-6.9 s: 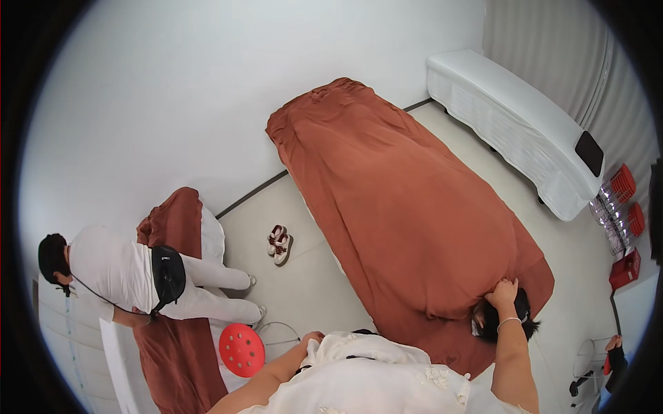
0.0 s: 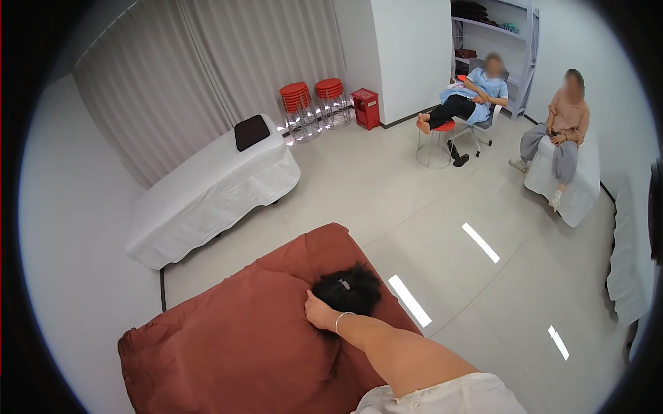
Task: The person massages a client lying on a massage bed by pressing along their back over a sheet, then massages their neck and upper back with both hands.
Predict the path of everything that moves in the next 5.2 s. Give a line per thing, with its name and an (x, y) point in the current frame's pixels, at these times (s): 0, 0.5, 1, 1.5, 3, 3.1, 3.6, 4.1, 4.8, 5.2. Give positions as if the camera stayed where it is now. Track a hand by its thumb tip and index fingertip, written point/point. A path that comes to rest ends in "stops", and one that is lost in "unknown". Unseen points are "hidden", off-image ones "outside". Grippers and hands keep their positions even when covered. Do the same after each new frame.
right hand: (314, 320)/(311, 311) (313, 318)/(310, 308) (412, 368)/(412, 359) (527, 353)/(531, 352) (359, 232)/(359, 232) (356, 242)/(354, 243) (332, 242)/(331, 243) (326, 243)/(327, 244) stops

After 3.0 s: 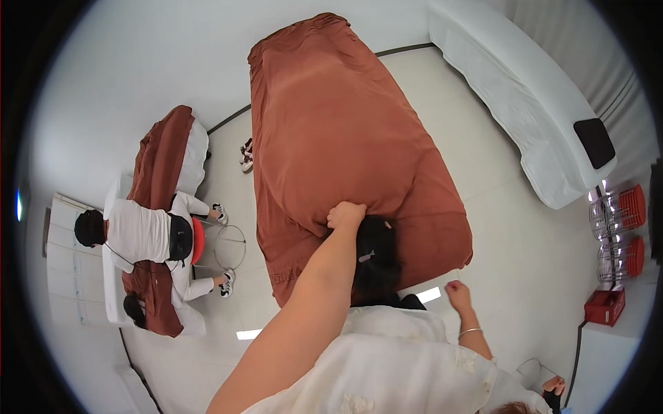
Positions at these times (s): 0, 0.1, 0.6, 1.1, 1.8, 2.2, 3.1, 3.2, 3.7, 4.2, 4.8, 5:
left hand: (364, 207)/(345, 209) (365, 209)/(344, 210) (378, 203)/(345, 209) (375, 197)/(352, 206) (362, 206)/(340, 213) (363, 210)/(332, 213) (360, 209)/(339, 215) (357, 209)/(335, 216) (355, 211)/(337, 216) (358, 209)/(340, 215) (357, 209)/(337, 216) (363, 205)/(347, 212)
right hand: (445, 286)/(448, 285) (432, 280)/(434, 277) (439, 250)/(440, 249) (439, 242)/(440, 243) (436, 242)/(440, 244) stops

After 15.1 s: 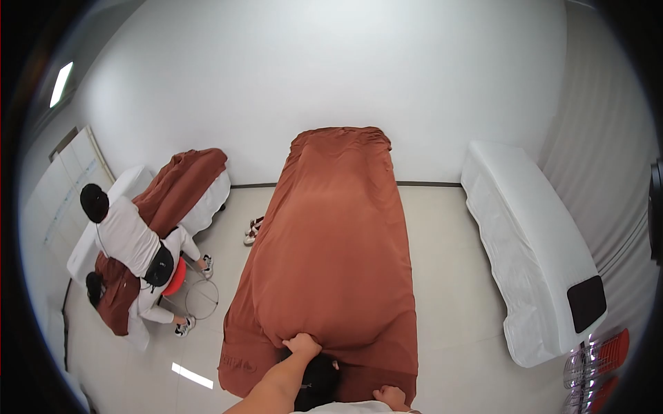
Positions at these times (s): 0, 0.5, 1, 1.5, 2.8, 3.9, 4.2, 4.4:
right hand: (376, 392)/(380, 395) (376, 391)/(380, 395) (375, 392)/(380, 395) (376, 391)/(380, 394) (360, 398)/(380, 392) stops

